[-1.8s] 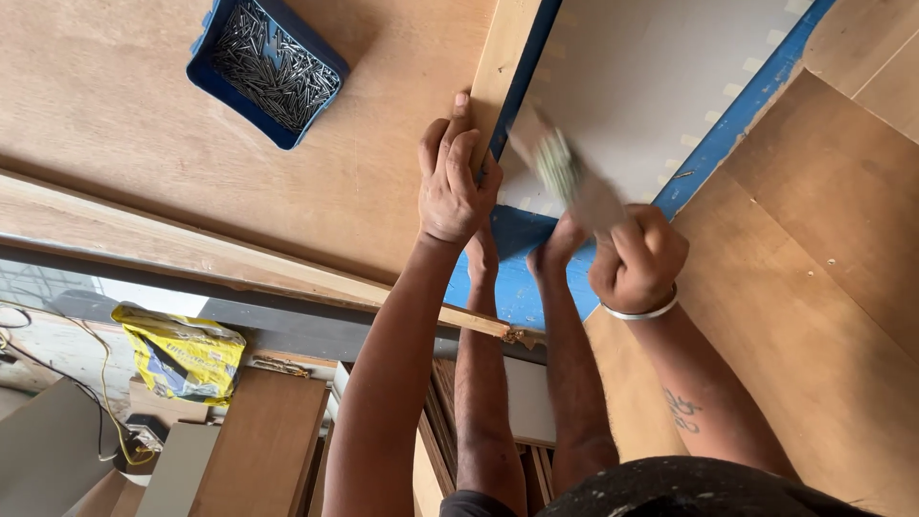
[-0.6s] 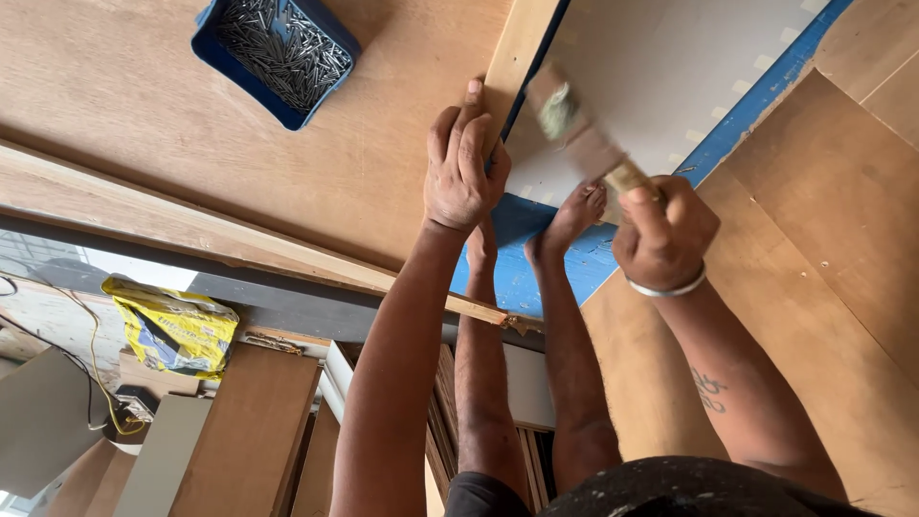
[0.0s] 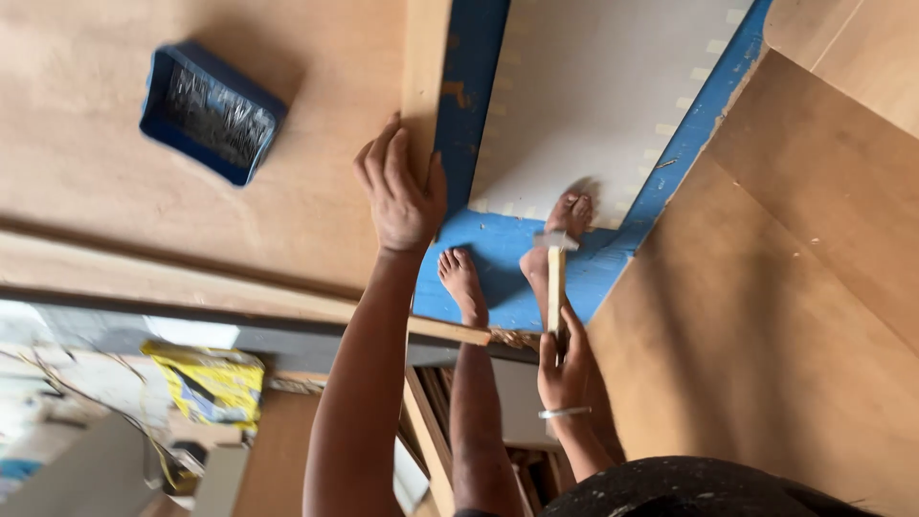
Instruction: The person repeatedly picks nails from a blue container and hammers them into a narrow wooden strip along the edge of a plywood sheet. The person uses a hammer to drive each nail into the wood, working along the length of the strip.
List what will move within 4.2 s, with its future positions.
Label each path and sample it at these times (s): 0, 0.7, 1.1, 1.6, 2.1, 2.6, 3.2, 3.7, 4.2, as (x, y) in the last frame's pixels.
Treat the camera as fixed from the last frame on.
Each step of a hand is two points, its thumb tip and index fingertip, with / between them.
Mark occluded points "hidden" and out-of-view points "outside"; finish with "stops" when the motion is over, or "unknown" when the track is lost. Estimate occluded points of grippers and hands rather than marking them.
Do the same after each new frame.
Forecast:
small metal nail: hidden hidden hidden hidden hidden (424, 193) (340, 199) hidden hidden
left hand: (431, 150)/(400, 127) (245, 132)/(224, 115) (263, 154)/(259, 158) (267, 157)/(265, 167) (363, 198)/(353, 197) (433, 188)/(438, 178) (347, 182)/(339, 170) (270, 128)/(280, 96) unknown
right hand: (543, 331)/(563, 304) (545, 321)/(565, 294) (542, 315)/(565, 286) (539, 322)/(560, 286) (538, 319)/(560, 285) (544, 317)/(565, 287) (541, 327)/(562, 297) (537, 314)/(560, 283) (545, 311)/(570, 284)

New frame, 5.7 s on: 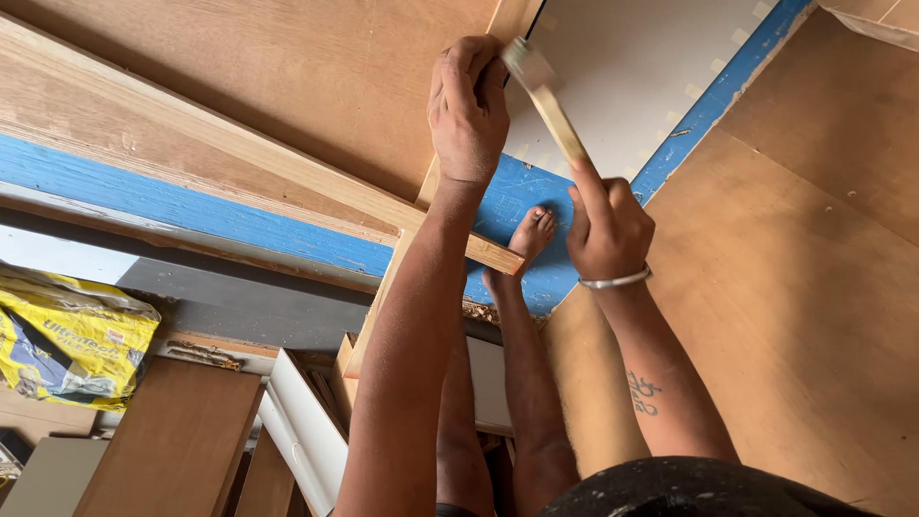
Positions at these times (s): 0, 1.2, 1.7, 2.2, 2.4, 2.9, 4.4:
wooden-handled hammer: (563, 132) (610, 152) (576, 132) (557, 141) (572, 167) (566, 127) (550, 284)
left hand: (496, 55)/(484, 41) (490, 93)/(482, 30) (494, 99)/(457, 32) (482, 102)/(464, 68) (485, 100)/(464, 67) (485, 105)/(462, 70) outside
right hand: (575, 188)/(587, 160) (595, 220)/(620, 192) (585, 191)/(591, 160) (586, 195)/(588, 178) (586, 199)/(597, 184) (588, 193)/(589, 159) (540, 301)/(561, 279)

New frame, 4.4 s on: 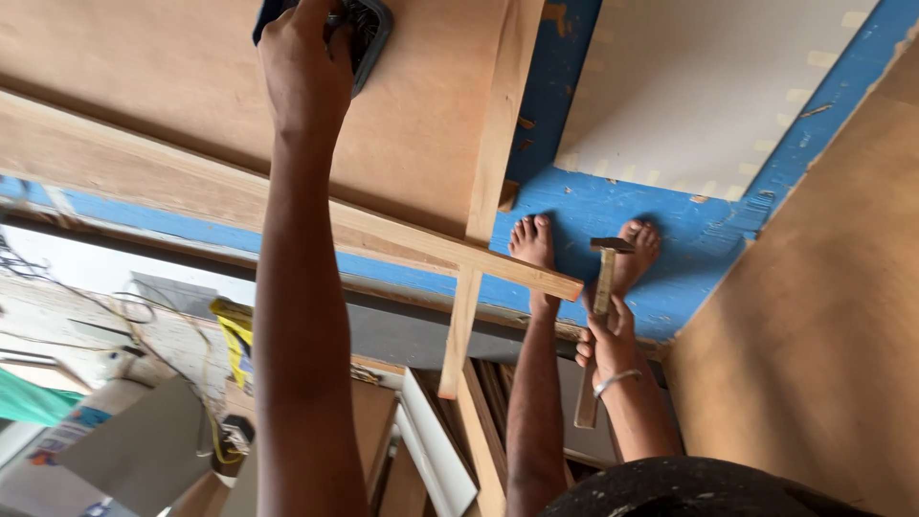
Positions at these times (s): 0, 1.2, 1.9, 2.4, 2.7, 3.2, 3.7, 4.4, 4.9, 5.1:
wooden-handled hammer: (602, 302) (596, 283) (607, 242) (644, 199) (634, 274) (704, 261) (604, 256) (561, 263) (596, 249) (615, 260)
long loose wooden strip: (258, 187) (258, 187) (395, 188) (513, 167) (601, 164) stops
small metal nail: hidden (503, 191) (476, 242) hidden hidden hidden hidden hidden hidden hidden
left hand: (339, 25)/outside (511, 162)/(508, 153) (477, 254)/(473, 252) (477, 255)/(471, 254) (482, 258)/(475, 255) (483, 245)/(472, 240) (480, 236)/(470, 234) (479, 232)/(468, 230) (476, 238)/(446, 230) (488, 234)/(457, 225)
right hand: (591, 317)/(614, 296) (584, 296)/(603, 271) (614, 272)/(601, 266) (621, 247)/(620, 231) (624, 306)/(631, 279) (674, 299)/(710, 268) (616, 298)/(620, 282) (571, 284)/(554, 270) (603, 292)/(609, 273) (615, 305)/(627, 284)

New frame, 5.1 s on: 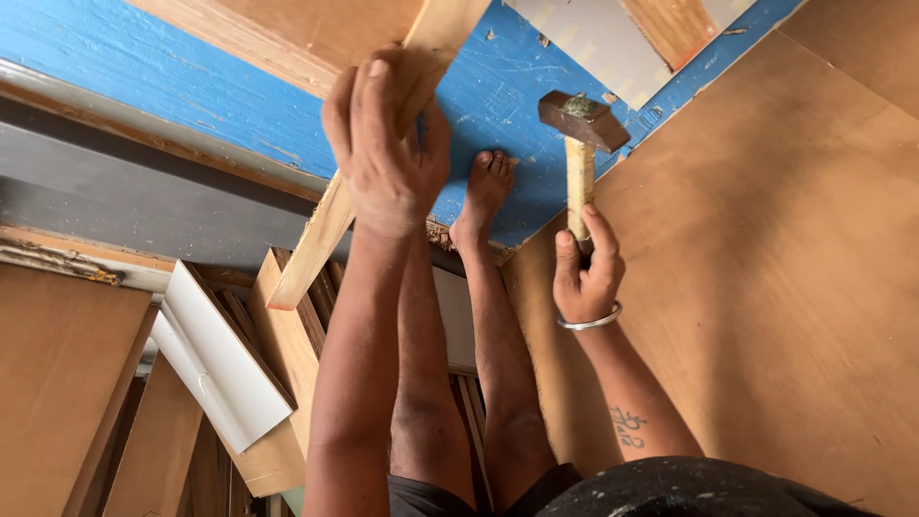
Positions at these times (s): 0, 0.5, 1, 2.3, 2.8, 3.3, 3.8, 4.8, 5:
wooden-handled hammer: (580, 172) (562, 180) (547, 143) (593, 243) (480, 124) (485, 122) (503, 318) (522, 302) (463, 299)
left hand: (415, 93)/(371, 63) (419, 86)/(387, 64) (408, 92)/(376, 69) (395, 92)/(354, 65) (398, 89)/(342, 57) (391, 85)/(314, 47) (402, 176)/(378, 135) (461, 214)/(423, 147) (457, 212)/(420, 144)
right hand: (564, 232)/(591, 208) (552, 236)/(573, 210) (548, 197)/(562, 177) (538, 197)/(529, 181) (502, 194)/(502, 165) (503, 192)/(505, 165) (486, 341)/(507, 311) (502, 335)/(522, 293) (452, 329)/(469, 287)

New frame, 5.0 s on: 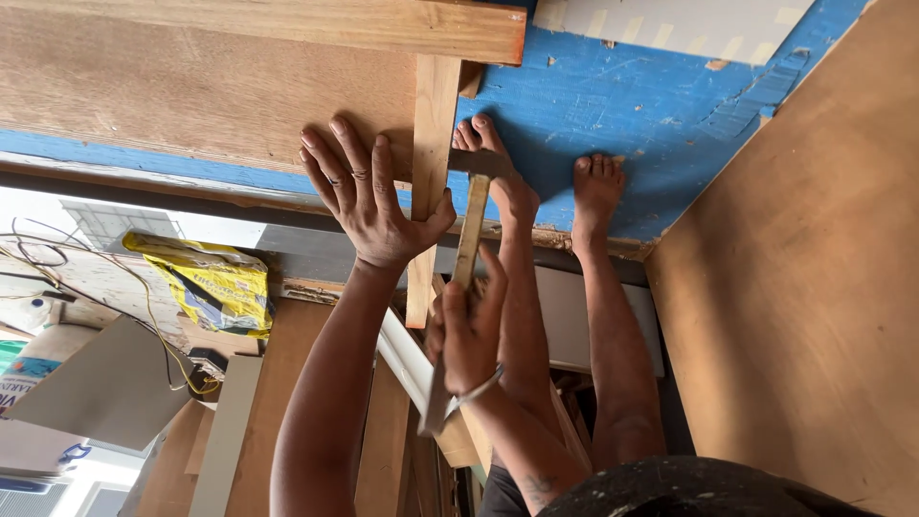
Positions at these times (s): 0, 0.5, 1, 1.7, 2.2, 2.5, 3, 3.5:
wooden-handled hammer: (467, 258) (507, 245) (468, 263) (520, 263) (539, 239) (558, 223) (543, 217) (537, 216)
left hand: (447, 182)/(377, 130) (443, 179)/(377, 126) (429, 162)/(324, 116) (423, 156)/(299, 100) (390, 68)/(250, 52) outside outside outside
right hand: (453, 285)/(476, 249) (467, 281)/(483, 238) (511, 243)/(499, 233) (516, 304)/(529, 281) (527, 257)/(547, 227) (528, 238)/(547, 205) (523, 225)/(545, 187) (520, 235)/(544, 197)

